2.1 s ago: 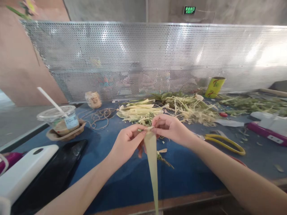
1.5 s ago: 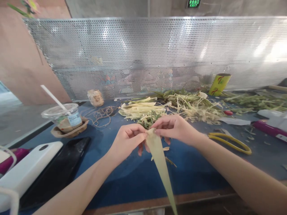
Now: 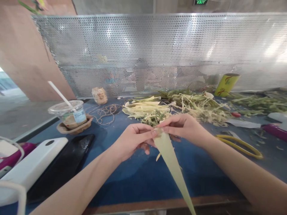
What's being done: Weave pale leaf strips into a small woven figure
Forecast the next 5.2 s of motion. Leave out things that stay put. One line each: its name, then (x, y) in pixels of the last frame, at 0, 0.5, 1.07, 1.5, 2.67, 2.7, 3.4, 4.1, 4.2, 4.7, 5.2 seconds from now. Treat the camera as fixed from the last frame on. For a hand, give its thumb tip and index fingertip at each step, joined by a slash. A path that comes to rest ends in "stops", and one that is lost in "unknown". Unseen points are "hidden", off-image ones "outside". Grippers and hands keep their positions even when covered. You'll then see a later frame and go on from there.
pale leaf strip: (169, 154) (159, 151) (161, 154) (163, 155) (167, 155) (170, 156) (166, 158) (172, 155) (173, 155) (170, 155) (170, 157)
left hand: (160, 131)/(160, 134) (155, 130)/(159, 125) (159, 130)/(161, 131) (160, 129)/(163, 132) (163, 134)/(160, 126) (163, 135)/(160, 126) (161, 133)/(156, 132) (157, 129)/(158, 127) (158, 129)/(157, 128) stops
right hand: (163, 129)/(158, 128) (164, 126)/(163, 126) (162, 130)/(164, 130) (160, 131)/(159, 125) (160, 126)/(160, 120) (158, 127)/(159, 121) (160, 132)/(157, 128) (164, 128)/(157, 123) (164, 129)/(158, 124) (163, 130)/(159, 128) (161, 131)/(161, 130)

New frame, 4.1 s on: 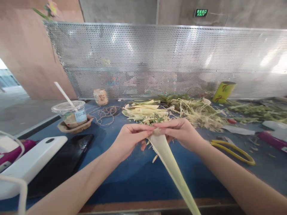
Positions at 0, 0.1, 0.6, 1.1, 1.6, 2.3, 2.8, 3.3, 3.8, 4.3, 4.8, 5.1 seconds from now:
pale leaf strip: (167, 156) (168, 157) (165, 157) (165, 158) (164, 160) (159, 162) (158, 163) (159, 162) (159, 159) (157, 157) (161, 158) (162, 154)
left hand: (154, 131)/(156, 130) (155, 131)/(155, 130) (157, 132)/(154, 130) (156, 133)/(155, 130) (157, 136)/(157, 131) (154, 137)/(158, 121) (155, 137)/(161, 128) (158, 136)/(156, 122) (156, 136)/(156, 135) (157, 133)/(156, 138) (157, 136)/(156, 133) (157, 134)/(156, 132)
right hand: (161, 131)/(155, 125) (161, 131)/(156, 126) (160, 132)/(157, 131) (158, 134)/(158, 132) (158, 135)/(157, 130) (160, 138)/(154, 126) (160, 137)/(155, 129) (161, 139)/(157, 129) (160, 137)/(161, 134) (159, 137)/(162, 138) (159, 135)/(160, 136) (159, 132)/(159, 132)

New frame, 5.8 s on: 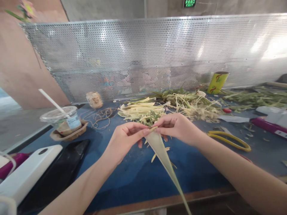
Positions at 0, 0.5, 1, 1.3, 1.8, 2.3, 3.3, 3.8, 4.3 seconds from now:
pale leaf strip: (160, 149) (159, 149) (159, 147) (158, 146) (158, 144) (159, 140) (156, 142) stops
right hand: (156, 130)/(155, 129) (155, 131)/(154, 129) (154, 129)/(155, 129) (153, 129)/(155, 129) (153, 128)/(155, 129) (155, 124)/(153, 125) (155, 129)/(154, 126) (155, 131)/(151, 128) (155, 131)/(152, 129)

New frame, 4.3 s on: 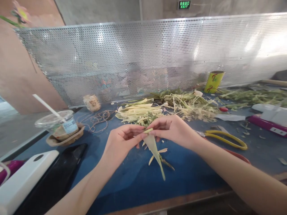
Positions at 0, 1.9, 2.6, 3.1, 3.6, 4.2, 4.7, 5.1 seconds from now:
pale leaf strip: (152, 144) (160, 127) (153, 121) (159, 118) (152, 116) (159, 116) (164, 118) (173, 118)
scissors with red and yellow handles: (218, 140) hidden (227, 131) (224, 157) (205, 163) (198, 172) (195, 170) (203, 169)
left hand: (149, 135)/(147, 129) (160, 127)/(158, 124) (156, 124)/(149, 127) (159, 125)/(152, 121) (156, 123)/(142, 118) (158, 127)/(139, 111) (162, 124)/(144, 111) (171, 123)/(152, 110)

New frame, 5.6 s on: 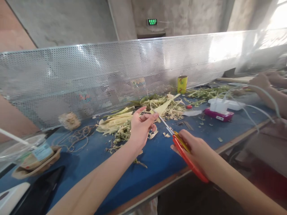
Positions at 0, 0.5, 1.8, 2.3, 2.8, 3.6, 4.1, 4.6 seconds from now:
pale leaf strip: (160, 109) (169, 102) (159, 120) (161, 121) (167, 120) (145, 132) (124, 137) (120, 141)
scissors with red and yellow handles: (180, 143) (191, 136) hidden (199, 150) (197, 144) (175, 130) (179, 132) (179, 132)
left hand: (159, 113)/(148, 106) (174, 108)/(161, 104) (163, 116)/(150, 108) (166, 117)/(153, 107) (172, 118)/(159, 107) (149, 133)/(141, 117) (130, 140)/(122, 123) (124, 144)/(123, 132)
right hand: (173, 144)/(184, 146) (184, 136)/(194, 139) unknown

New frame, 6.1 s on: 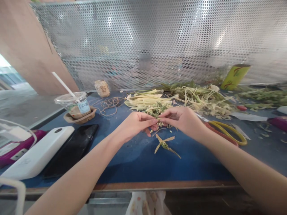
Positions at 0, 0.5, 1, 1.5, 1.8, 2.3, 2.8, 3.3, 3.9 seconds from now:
pale leaf strip: (159, 121) (152, 117) (157, 111) (161, 114) (162, 113) (162, 115) (164, 113) (163, 111) (159, 113)
small woven leaf figure: (164, 144) (163, 143) (164, 118) (163, 118) (162, 119) stops
left hand: (161, 121)/(161, 125) (154, 115)/(155, 119) (157, 111)/(157, 115) (158, 114)/(157, 116) (159, 115)/(160, 115) (159, 115)/(157, 120) (160, 115)/(160, 115) (159, 113)/(160, 112) (160, 116)/(161, 110)
right hand: (162, 120)/(161, 120) (165, 149)/(169, 140) (165, 122)/(167, 116) (167, 119)/(165, 113) (167, 119)/(165, 113) (163, 120)/(162, 113) (167, 118)/(166, 113) (167, 112)/(168, 110) (166, 110)/(169, 112)

